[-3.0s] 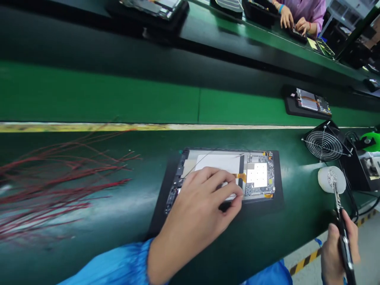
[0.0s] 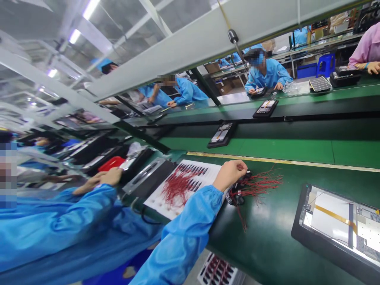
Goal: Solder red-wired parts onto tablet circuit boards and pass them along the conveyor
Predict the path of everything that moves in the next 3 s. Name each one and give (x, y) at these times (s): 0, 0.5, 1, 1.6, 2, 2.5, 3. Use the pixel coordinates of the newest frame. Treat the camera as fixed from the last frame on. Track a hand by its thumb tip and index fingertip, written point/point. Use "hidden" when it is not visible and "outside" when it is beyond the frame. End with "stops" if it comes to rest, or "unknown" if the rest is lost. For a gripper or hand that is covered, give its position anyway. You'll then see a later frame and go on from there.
left hand: (248, 169)/(244, 170) (254, 168)/(250, 169) (300, 187)/(303, 189) (319, 240)/(336, 248) (353, 240)/(360, 241) (356, 232)/(360, 239) (352, 229)/(356, 238)

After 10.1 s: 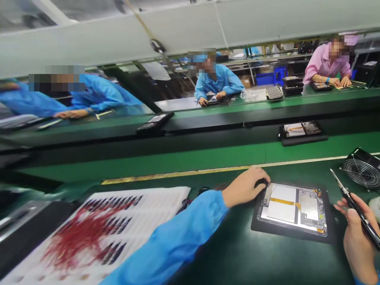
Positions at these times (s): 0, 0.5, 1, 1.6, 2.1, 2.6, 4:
soldering iron: (353, 204) (349, 206) (332, 228) (326, 227) (330, 235) hidden (347, 260)
left hand: (264, 187)/(269, 185) (257, 226)/(264, 233) (302, 218)/(305, 220) (300, 216)/(302, 221) (297, 214)/(298, 220) (296, 214)/(297, 221) (296, 215)/(297, 224)
right hand: (350, 206)/(352, 195) (341, 205)/(344, 193) (321, 227)/(323, 214) (317, 227)/(321, 214) (323, 240)/(323, 225) unknown

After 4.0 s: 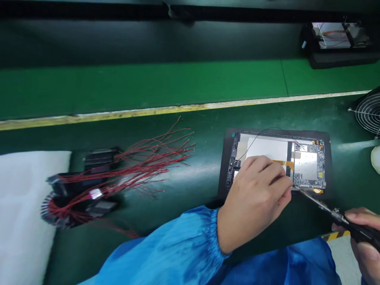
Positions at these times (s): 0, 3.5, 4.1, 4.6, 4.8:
soldering iron: (350, 226) hidden hidden (368, 174) (367, 174)
small black red-wired part: hidden hidden (74, 168) (211, 160) (222, 160)
left hand: (287, 180)/(287, 190) (91, 154)/(95, 154) (104, 161)/(99, 157) (209, 166)/(214, 161) (236, 158)/(244, 152)

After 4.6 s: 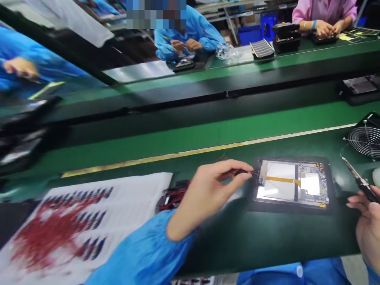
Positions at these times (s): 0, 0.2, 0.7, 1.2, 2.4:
soldering iron: (365, 188) (365, 189) (368, 192) (322, 197) (354, 225)
left hand: (247, 175)/(248, 174) (259, 176)/(264, 172) (295, 206)/(296, 206) (302, 194)/(305, 192) (293, 185)/(293, 195)
right hand: (367, 199)/(372, 187) (369, 199)/(372, 188) (370, 201)/(374, 189) (308, 195)/(312, 183) (364, 247)/(359, 229)

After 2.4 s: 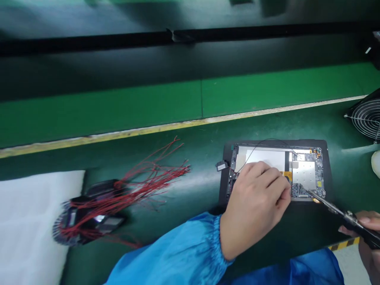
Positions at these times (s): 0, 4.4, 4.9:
soldering iron: (353, 223) (353, 220) (358, 199)
right hand: (366, 249)/(359, 228) (359, 232)/(351, 218) unknown

